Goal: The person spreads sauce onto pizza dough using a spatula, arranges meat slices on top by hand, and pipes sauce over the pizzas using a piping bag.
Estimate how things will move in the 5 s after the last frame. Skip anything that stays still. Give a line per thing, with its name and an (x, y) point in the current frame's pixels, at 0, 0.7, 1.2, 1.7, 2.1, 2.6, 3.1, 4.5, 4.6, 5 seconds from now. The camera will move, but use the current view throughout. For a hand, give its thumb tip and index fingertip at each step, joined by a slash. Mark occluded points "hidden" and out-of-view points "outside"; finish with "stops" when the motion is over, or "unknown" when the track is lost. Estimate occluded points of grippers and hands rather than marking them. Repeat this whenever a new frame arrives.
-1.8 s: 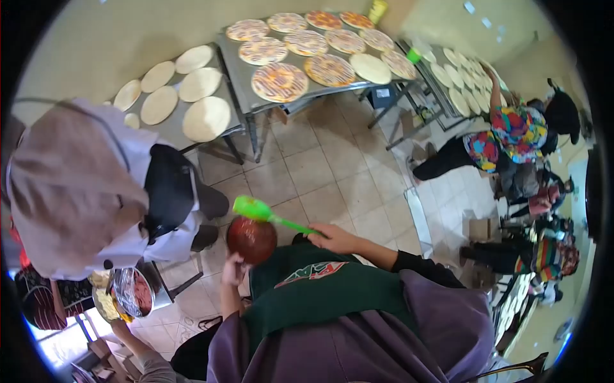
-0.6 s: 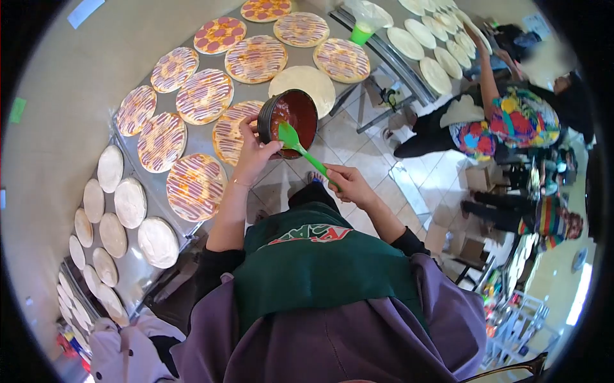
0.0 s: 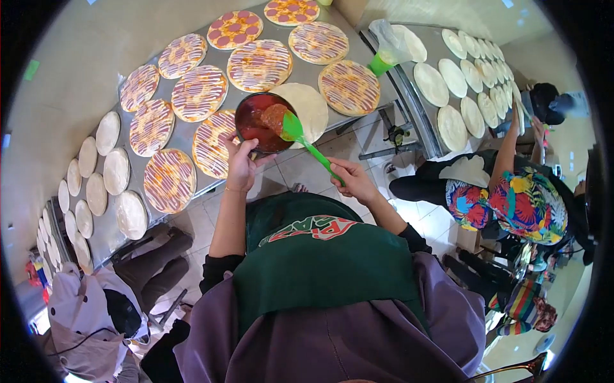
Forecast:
red and black sauce bowl: (266, 123) (203, 134) (180, 145) (171, 157) (173, 157) (173, 157) (171, 161) (176, 166) (177, 165) (181, 159)
green spatula: (311, 148) (314, 133) (313, 120) (313, 109) (306, 104) (291, 110) (303, 129) (313, 119) (301, 116) (323, 122)
left hand: (255, 140)/(241, 130) (195, 158)/(191, 152) (173, 171)/(171, 157) (166, 184)/(164, 170) (166, 184)/(164, 170) (166, 183)/(162, 170) (164, 189)/(162, 174) (169, 195)/(167, 179) unknown
right hand: (333, 166)/(323, 160) (340, 158)/(335, 143) (337, 150)/(333, 135) (334, 136)/(331, 123) (328, 131)/(324, 118) (322, 127)/(316, 117) (335, 144)/(331, 133) (347, 134)/(338, 122) (336, 132)/(329, 120) (356, 138)/(351, 127)

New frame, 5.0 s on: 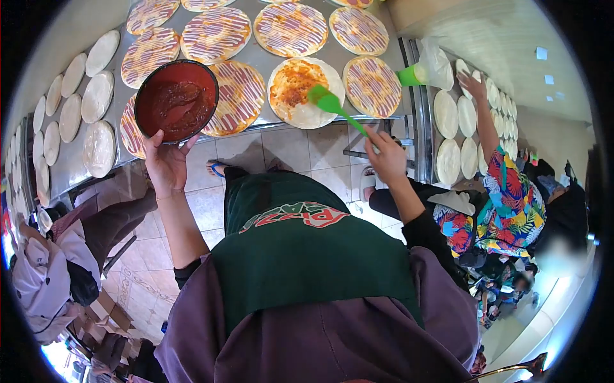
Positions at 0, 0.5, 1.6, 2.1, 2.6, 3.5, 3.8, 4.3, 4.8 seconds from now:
red and black sauce bowl: (177, 101) (187, 94) (185, 95) (189, 96) (194, 95) (206, 91) (206, 87) (211, 82) (220, 77)
green spatula: (342, 112) (342, 129) (322, 109) (324, 78) (348, 111) (354, 108) (340, 139) (334, 151) (318, 155)
left hand: (159, 131)/(160, 111) (166, 121)/(170, 103) (165, 125)/(166, 105) (168, 123)/(167, 105) (173, 122)/(173, 103) (184, 118)/(188, 99) (184, 113)/(189, 94) (189, 106)/(193, 87) unknown
right hand: (368, 140)/(367, 128) (368, 157)/(367, 143) (356, 138)/(354, 124) (346, 103)/(344, 92) (374, 138)/(371, 124) (373, 139)/(373, 128) (365, 168)/(363, 154) (352, 181)/(354, 168) (338, 186)/(340, 172)

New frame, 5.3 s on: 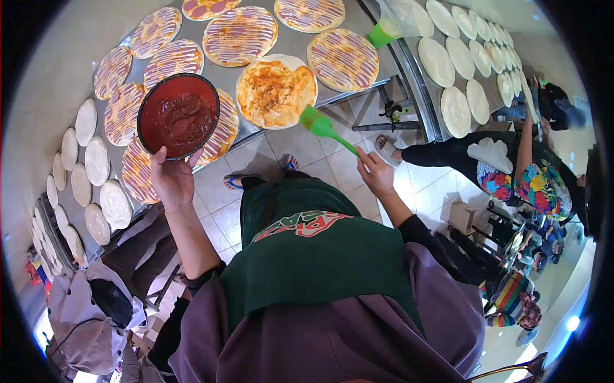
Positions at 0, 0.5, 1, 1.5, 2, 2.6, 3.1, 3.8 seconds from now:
red and black sauce bowl: (178, 116) (179, 111) (172, 115) (165, 119) (167, 118) (162, 127) (159, 136) (159, 166)
green spatula: (333, 135) (317, 149) (306, 79) (310, 80) (299, 74) (268, 90) (262, 103) (311, 102)
right hand: (358, 161)/(355, 146) (342, 175)/(340, 161) (327, 115)/(325, 99) (326, 118)/(326, 102) (317, 109)/(317, 94) (308, 106)/(304, 95) (303, 108)/(297, 100) (355, 100)/(346, 91)

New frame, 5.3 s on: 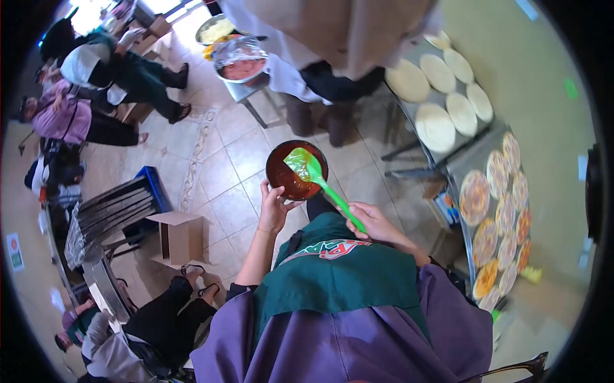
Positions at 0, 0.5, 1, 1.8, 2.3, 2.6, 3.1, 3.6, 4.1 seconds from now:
red and black sauce bowl: (296, 170) (208, 101) (226, 44) (295, 42) (305, 40) stops
green spatula: (323, 184) (214, 105) (217, 45) (280, 31) (291, 38) (287, 40) (283, 40) (292, 37) (290, 41)
left hand: (282, 187)/(274, 175) (202, 121)/(203, 119) (216, 54)/(219, 54) (287, 43)/(287, 49) (282, 38)/(281, 48) (243, 50)/(249, 53) (231, 57)/(235, 59) (226, 63)/(228, 63) (242, 67)/(246, 60)
right hand: (351, 208)/(339, 208) (224, 124)/(226, 128) (213, 63)/(217, 66) (271, 43)/(271, 45) (285, 48)/(281, 51) (285, 44)/(282, 50) (277, 49)/(277, 50) (284, 47)/(285, 48) (286, 51)/(284, 53)

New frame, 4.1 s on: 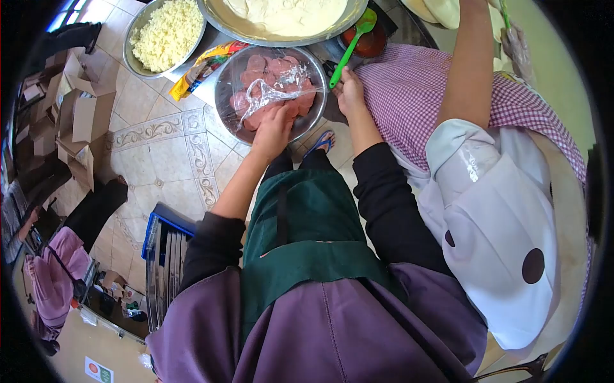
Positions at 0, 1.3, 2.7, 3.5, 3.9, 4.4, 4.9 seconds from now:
stack of pink meat slices: (280, 111) (296, 100) (438, 250) (501, 252) (508, 244) stops
left hand: (289, 124)/(288, 106) (308, 107)/(300, 88) (439, 254)/(441, 241) (501, 252)/(500, 249) (509, 245)/(508, 242) stops
right hand: (344, 67)/(337, 66) (323, 133)/(336, 120) (440, 253)/(445, 247) (501, 256)/(504, 253) (507, 246)/(510, 244) stops

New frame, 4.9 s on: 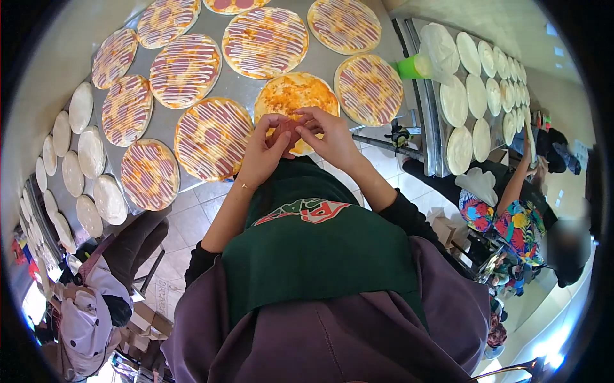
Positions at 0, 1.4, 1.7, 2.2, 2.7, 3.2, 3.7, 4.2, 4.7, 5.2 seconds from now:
stack of pink meat slices: (287, 132) (285, 137) (279, 136) (254, 140) (251, 145) (256, 142) (266, 144) (264, 139) (277, 140) (268, 138)
round pink meat slice: hidden hidden (290, 126) (312, 75) (281, 85) stops
round pink meat slice: hidden hidden hidden hidden hidden hidden (281, 142) (300, 114) stops
left hand: (288, 132)/(287, 120) (288, 124)/(287, 125) (276, 122)/(281, 121) (255, 142)/(253, 129) (252, 149)/(248, 132) (259, 148)/(254, 132) (270, 144)/(265, 130) (265, 140)/(262, 127) (278, 140)/(274, 131) (269, 137)/(267, 125)
right hand: (298, 132)/(299, 114) (297, 131)/(298, 122) (301, 121)/(301, 116) (305, 70)/(310, 67) (282, 90)/(282, 87) (273, 125)/(269, 114) (289, 143)/(290, 136) (303, 125)/(301, 120) (293, 133)/(290, 122) (320, 129)/(321, 125)

